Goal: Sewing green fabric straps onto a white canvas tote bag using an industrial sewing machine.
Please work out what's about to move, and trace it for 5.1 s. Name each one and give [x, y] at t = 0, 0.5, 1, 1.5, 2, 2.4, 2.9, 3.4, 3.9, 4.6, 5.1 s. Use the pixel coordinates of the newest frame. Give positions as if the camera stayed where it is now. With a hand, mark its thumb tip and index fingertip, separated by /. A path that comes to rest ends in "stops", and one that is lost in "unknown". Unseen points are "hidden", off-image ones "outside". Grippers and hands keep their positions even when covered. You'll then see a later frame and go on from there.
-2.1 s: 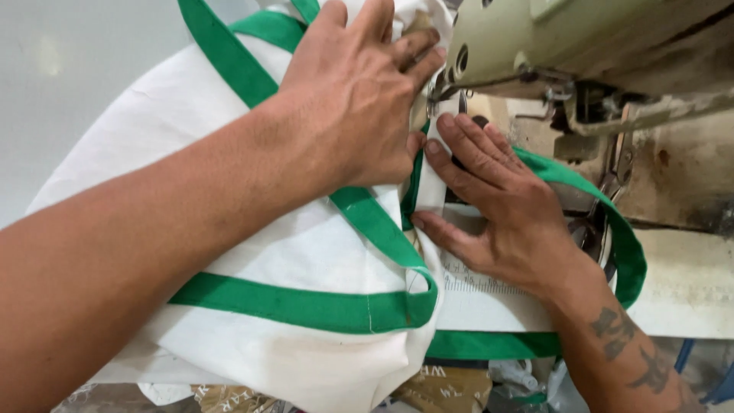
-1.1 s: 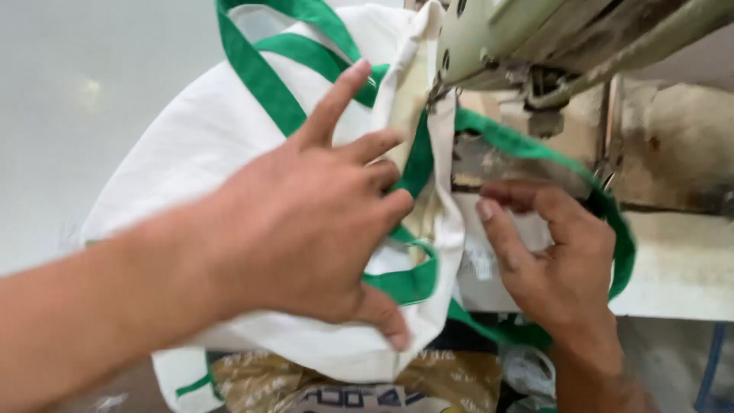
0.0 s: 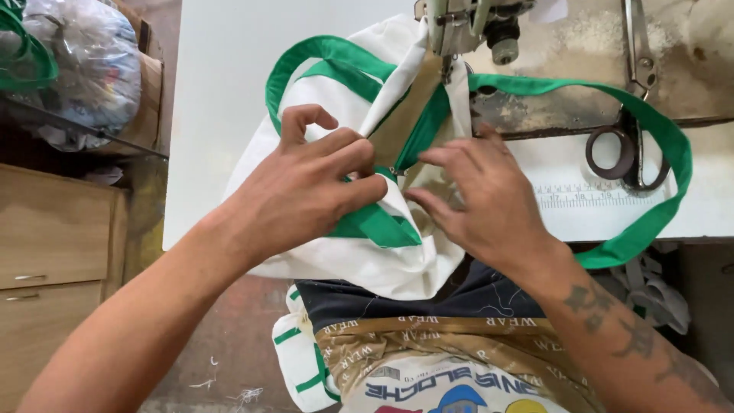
white canvas tote bag with green straps: [356, 155] [354, 170] [349, 176] [362, 185] [352, 164] [345, 175] [350, 171] [349, 167] [344, 162] [342, 166] [340, 170]
left hand: [350, 164]/[369, 192] [341, 140]/[350, 162] [371, 306]/[387, 300] [410, 337]/[406, 315] [407, 206]/[424, 168] [424, 241]/[443, 205] [422, 201]/[443, 164] [422, 213]/[438, 174] [420, 219]/[438, 177] [433, 201]/[416, 159] [442, 165]/[442, 118]
right hand: [410, 198]/[423, 159] [409, 224]/[409, 234] [482, 199]/[506, 205] [459, 198]/[492, 216] [459, 215]/[477, 206] [458, 224]/[468, 214] [456, 226]/[471, 209] [456, 233]/[463, 205] [497, 144]/[498, 133] [440, 179]/[441, 123] [455, 162]/[445, 122]

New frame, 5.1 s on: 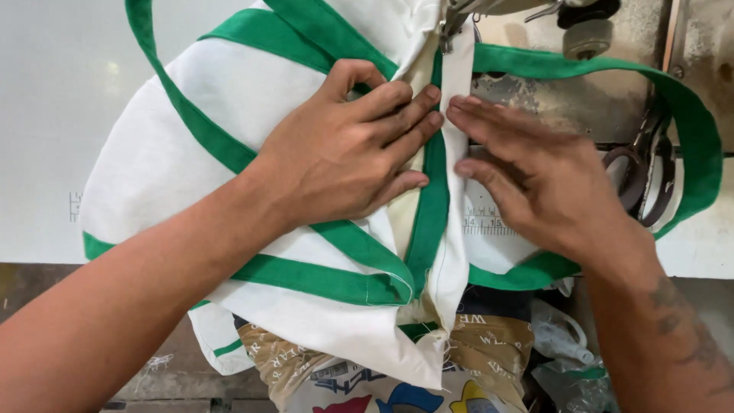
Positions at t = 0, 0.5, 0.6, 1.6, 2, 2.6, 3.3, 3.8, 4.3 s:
white canvas tote bag with green straps: [287, 166] [283, 158] [279, 160] [274, 147] [288, 180] [296, 153] [292, 153] [295, 147] [287, 147]
left hand: [435, 179]/[445, 110] [436, 178]/[414, 133] [437, 175]/[410, 141] [434, 167]/[414, 110] [432, 381]/[430, 344] [418, 241]/[436, 199] [417, 256]/[445, 198] [421, 240]/[439, 197] [423, 248]/[438, 200]
right hand: [451, 174]/[447, 115] [436, 187]/[441, 118] [435, 187]/[440, 120] [436, 158]/[435, 93] [513, 194]/[531, 181] [457, 251]/[486, 286] [451, 249]/[457, 266] [417, 294]/[420, 315] [449, 200]/[464, 142]

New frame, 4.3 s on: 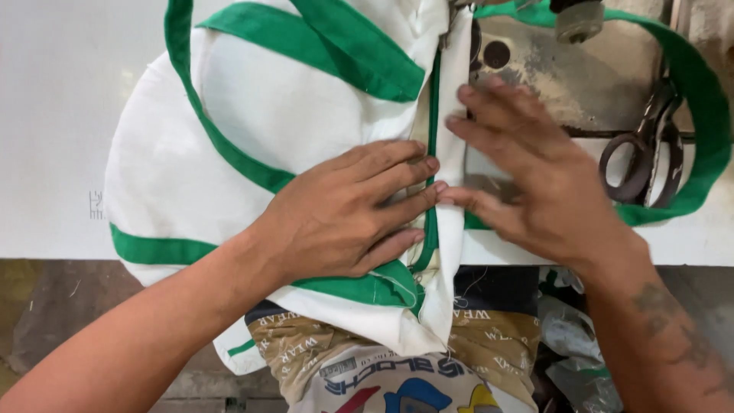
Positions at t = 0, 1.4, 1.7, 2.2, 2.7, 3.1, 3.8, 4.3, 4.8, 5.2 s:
white canvas tote bag with green straps: [292, 143] [284, 123] [276, 110] [289, 121] [321, 156] [312, 134] [295, 133] [300, 137] [301, 134] [290, 137]
left hand: [425, 238]/[440, 191] [419, 171]/[429, 123] [413, 153]/[429, 105] [397, 319]/[428, 231] outside/[503, 350] [371, 177]/[337, 166] [381, 218]/[436, 169] [398, 233]/[429, 183] [395, 238]/[434, 183] [388, 236]/[431, 185]
right hand: [452, 192]/[464, 134] [441, 170]/[443, 97] [441, 153]/[443, 78] [443, 153]/[436, 91] [449, 240]/[464, 215] [455, 235]/[478, 241] [444, 252]/[450, 253] [435, 256]/[451, 246] [440, 205]/[452, 117] [430, 201]/[438, 123]

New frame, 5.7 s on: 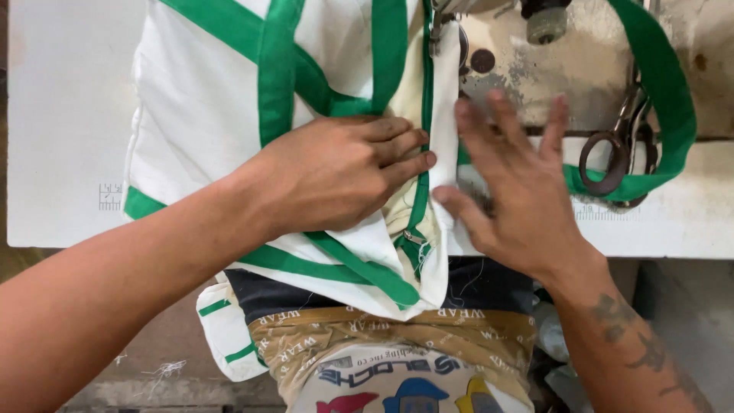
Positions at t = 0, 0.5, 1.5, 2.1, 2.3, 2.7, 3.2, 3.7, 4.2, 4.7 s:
white canvas tote bag with green straps: [298, 126] [307, 132] [292, 93] [278, 89] [281, 90] [283, 113] [284, 97] [275, 98] [275, 105] [267, 97]
left hand: [396, 185]/[436, 151] [285, 340]/[377, 184] [400, 193]/[418, 144] [402, 199]/[437, 147] [402, 155]/[402, 160] [411, 40]/outside [396, 168]/[420, 125] [395, 182]/[425, 145] [395, 188]/[426, 131] [393, 171]/[427, 122]
right hand: [439, 191]/[460, 112] [443, 293]/[426, 277] [417, 283]/[420, 264] [429, 180]/[440, 87] [421, 178]/[434, 88] [413, 181]/[415, 101] [418, 183]/[435, 92] [427, 177]/[460, 86] [414, 193]/[423, 125] [416, 182]/[425, 112]

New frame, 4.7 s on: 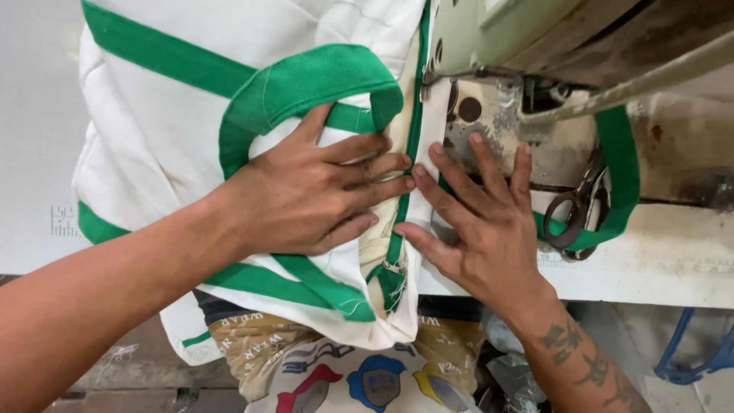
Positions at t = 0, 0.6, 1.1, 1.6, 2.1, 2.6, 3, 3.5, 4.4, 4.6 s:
white canvas tote bag with green straps: [252, 138] [260, 123] [290, 160] [289, 130] [283, 127] [276, 129] [270, 133] [273, 131] [284, 141] [287, 134]
left hand: [378, 225]/[415, 180] [363, 346]/[414, 240] [438, 362]/[375, 342] [399, 233]/[418, 187] [383, 232]/[412, 179] [387, 238]/[414, 185] [397, 232]/[417, 183] [399, 230]/[406, 198] [386, 258]/[413, 228] [400, 260]/[419, 227]
right hand: [397, 228]/[414, 169] [406, 193]/[414, 137] [414, 320]/[404, 286] [437, 295]/[409, 283] [427, 264]/[439, 219] [398, 233]/[421, 174] [437, 208]/[460, 163] [417, 242]/[442, 240] [430, 226]/[449, 256] [435, 236]/[450, 252]

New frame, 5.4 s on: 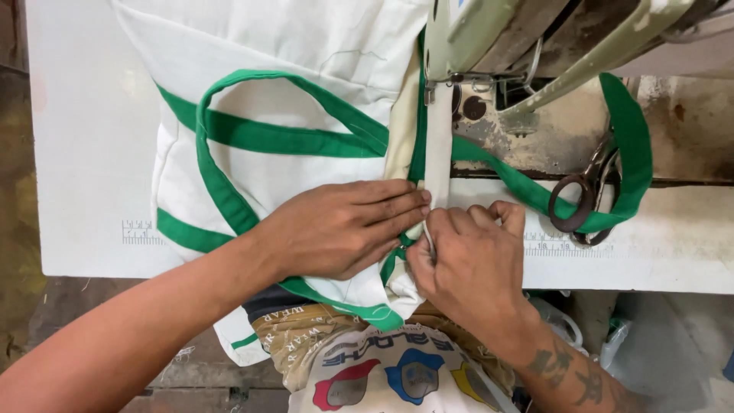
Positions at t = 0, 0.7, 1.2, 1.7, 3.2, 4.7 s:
white canvas tote bag with green straps: [298, 138] [294, 135] [292, 144] [285, 139] [304, 158] [295, 127]
left hand: [404, 244]/[429, 213] [399, 221]/[420, 198] [402, 225]/[418, 182] [405, 188]/[416, 145] [409, 336]/[399, 341] [448, 177]/[431, 180]
right hand: [420, 236]/[438, 235] [420, 237]/[429, 188] [416, 233]/[424, 173] [412, 234]/[417, 170] [550, 214]/[555, 179] [440, 237]/[470, 229]

